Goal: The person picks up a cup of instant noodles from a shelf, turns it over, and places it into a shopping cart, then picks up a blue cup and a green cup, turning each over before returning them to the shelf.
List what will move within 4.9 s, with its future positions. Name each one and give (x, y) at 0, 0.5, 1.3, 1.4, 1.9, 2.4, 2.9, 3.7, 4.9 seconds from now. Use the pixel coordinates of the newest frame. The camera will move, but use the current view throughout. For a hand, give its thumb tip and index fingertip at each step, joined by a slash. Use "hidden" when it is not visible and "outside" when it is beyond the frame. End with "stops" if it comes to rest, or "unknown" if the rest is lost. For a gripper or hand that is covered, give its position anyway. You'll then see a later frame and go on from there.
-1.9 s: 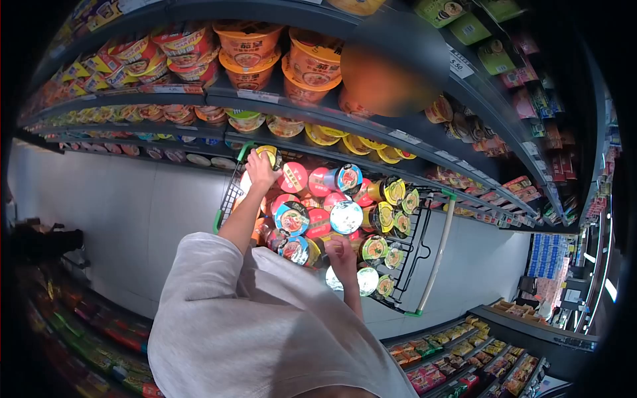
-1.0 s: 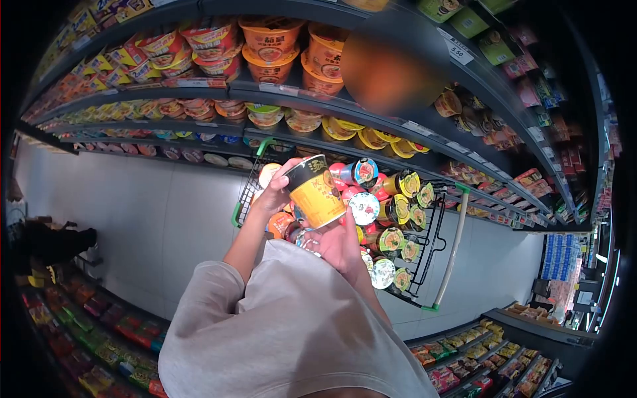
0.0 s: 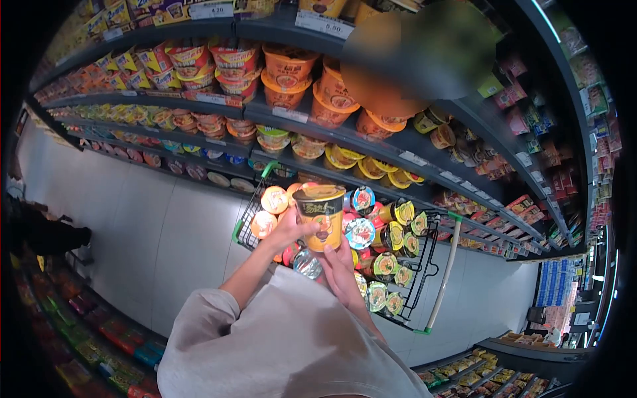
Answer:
yellow and black noodle cup: (320, 216) (350, 154) outside outside outside stops
left hand: (321, 227)/(320, 205) (357, 195)/(349, 148) outside (436, 0)/outside (424, 34)/outside (254, 251)/(254, 241) (251, 261)/(251, 253) (304, 298)/(300, 284) (331, 292)/(329, 277)
right hand: (325, 245)/(333, 227) (338, 231)/(356, 219) (352, 243)/(366, 235) (352, 243)/(366, 235) (334, 257)/(341, 251) (333, 266)/(339, 262) (329, 273)/(333, 269) (374, 307)/(377, 304) (387, 308)/(391, 303)

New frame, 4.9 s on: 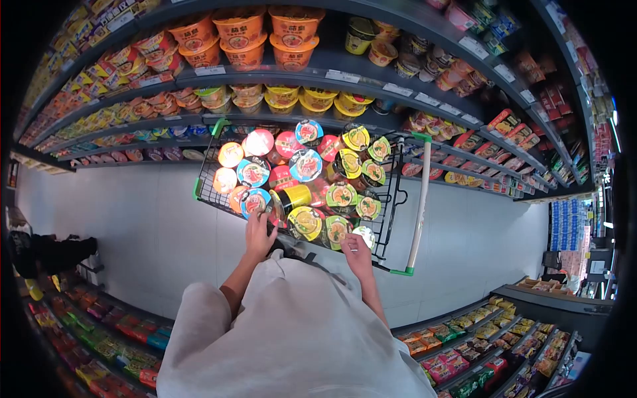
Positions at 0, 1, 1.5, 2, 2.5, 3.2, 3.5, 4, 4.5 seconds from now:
blue and black noodle cup: (258, 204) (245, 201) (260, 183) (310, 203) (355, 231) (352, 212) (339, 183) (314, 132) (293, 88)
shopping cart with green trim: (311, 189) (311, 189) (311, 189) (311, 189) (311, 189) (302, 188) (304, 188) (316, 193) (339, 196)
left hand: (276, 228)/(269, 212) (249, 220)/(238, 197) (245, 187)/(238, 169) (291, 191)/(290, 179) (340, 222)/(340, 204) (320, 200)/(341, 187) unknown
right hand: (342, 243)/(346, 236) (283, 210)/(295, 206) (287, 204)/(296, 203) (336, 209)/(322, 204) (380, 237)/(368, 231) (410, 239)/(411, 242) (413, 234)/(410, 245) (421, 233)/(420, 242) (438, 235)/(441, 248)

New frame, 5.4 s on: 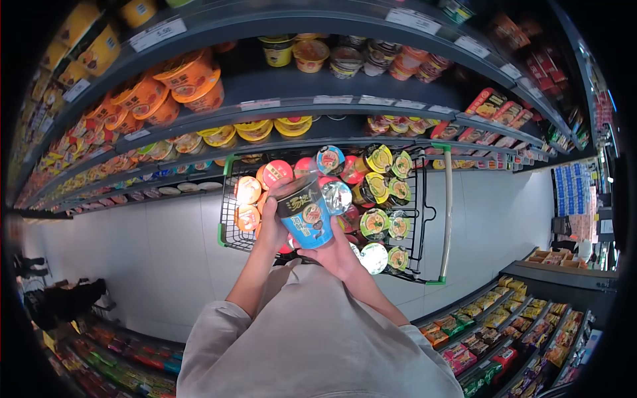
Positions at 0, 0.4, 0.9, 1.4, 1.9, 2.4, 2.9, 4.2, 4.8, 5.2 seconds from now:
blue and black noodle cup: (305, 212) (358, 229) (381, 241) (365, 215) (346, 128) (355, 119) stops
blue and black noodle cup: (285, 213) (285, 213) (285, 213) (285, 213) (285, 213) (285, 213) (285, 213) (294, 219) (326, 253) (339, 240)
left hand: (269, 196)/(289, 178) (349, 233)/(339, 203) (377, 255)/(360, 221) (366, 236)/(344, 197) (346, 137)/(324, 119) (363, 126)/(353, 107) (360, 128)/(349, 107) (281, 221)/(266, 212) (315, 264)/(297, 237) (321, 230)/(304, 217)
right hand: (336, 216)/(307, 216) (385, 237)/(362, 233) (395, 260)/(395, 235) (385, 228)/(383, 215) (375, 245)/(374, 241) (362, 261)/(362, 260) (359, 265)/(361, 263) (372, 247)/(371, 237) (357, 243)/(345, 229) (359, 259)/(363, 220)

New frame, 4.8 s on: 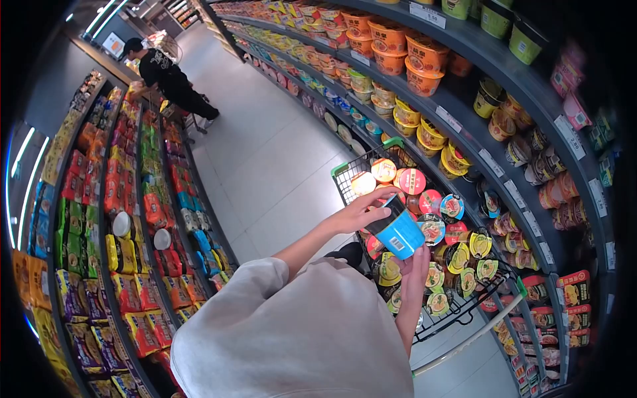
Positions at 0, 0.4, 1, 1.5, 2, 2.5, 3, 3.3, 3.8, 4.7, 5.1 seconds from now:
blue and black noodle cup: (395, 229) (412, 233) (416, 224) (417, 210) (420, 220) (430, 245) (463, 222) (479, 197) (481, 191) (478, 188) (478, 188)
shopping cart with green trim: (423, 239) (423, 239) (423, 239) (423, 239) (423, 239) (423, 239) (423, 239) (423, 239) (423, 239) (423, 239) (419, 256)
left hand: (390, 211)/(397, 190) (414, 206)/(408, 199) (422, 200)/(431, 195) (431, 172)/(436, 194) (418, 199)/(433, 200) (416, 240)/(448, 220) (444, 233)/(471, 198) (463, 211)/(488, 184) (472, 202)/(491, 185) (429, 205)/(431, 198) (353, 234)/(355, 228)
right hand: (418, 250)/(420, 237) (408, 257)/(438, 240) (401, 246)/(431, 242) (412, 228)/(415, 232) (424, 245)/(420, 238) (433, 272)/(427, 268) (453, 263)/(445, 260) (448, 275)/(442, 269) (435, 279)/(430, 275) (425, 272)/(420, 271) (412, 258)/(414, 265)

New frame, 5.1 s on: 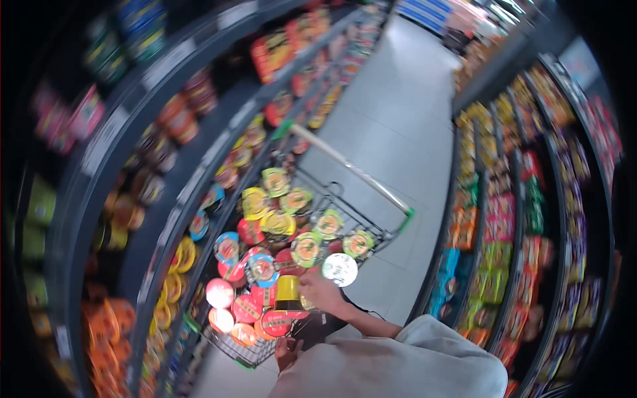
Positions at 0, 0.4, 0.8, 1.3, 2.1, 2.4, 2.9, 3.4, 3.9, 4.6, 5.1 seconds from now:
shopping cart with green trim: (287, 254) (258, 240) (261, 255) (276, 252) (269, 245) (261, 259) (269, 255) (273, 250) (278, 253) stops
left hand: (299, 340)/(292, 340) (296, 332)/(289, 331) (295, 332)/(287, 332) (296, 332)/(288, 334) (295, 331)/(284, 335) (296, 331)/(286, 336) (296, 331)/(287, 335) (294, 332)/(285, 334) (289, 330)/(287, 332) (288, 331)/(286, 332) (303, 322)/(299, 325)
right hand: (299, 288)/(304, 281) (310, 309)/(313, 292) (315, 319)/(318, 299) (327, 317)/(324, 302) (326, 317)/(324, 300) (318, 315)/(323, 295) (323, 316)/(324, 297) (324, 310)/(322, 297) (306, 312)/(307, 298) (297, 309)/(294, 300) (307, 291)/(306, 285)

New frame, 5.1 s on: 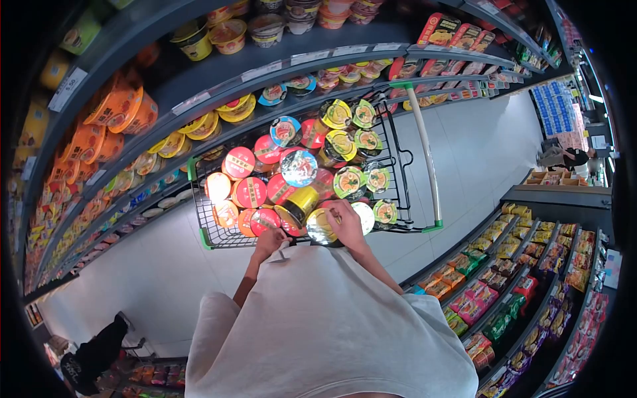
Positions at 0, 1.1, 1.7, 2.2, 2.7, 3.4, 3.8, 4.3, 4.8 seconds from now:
left hand: (290, 240)/(284, 240) (286, 230)/(280, 236) (288, 229)/(284, 234) stops
right hand: (328, 213)/(331, 208) (400, 179)/(407, 175) (398, 176)/(396, 184) (395, 176)/(394, 184) (393, 175)/(396, 184) (393, 177)/(397, 181) stops

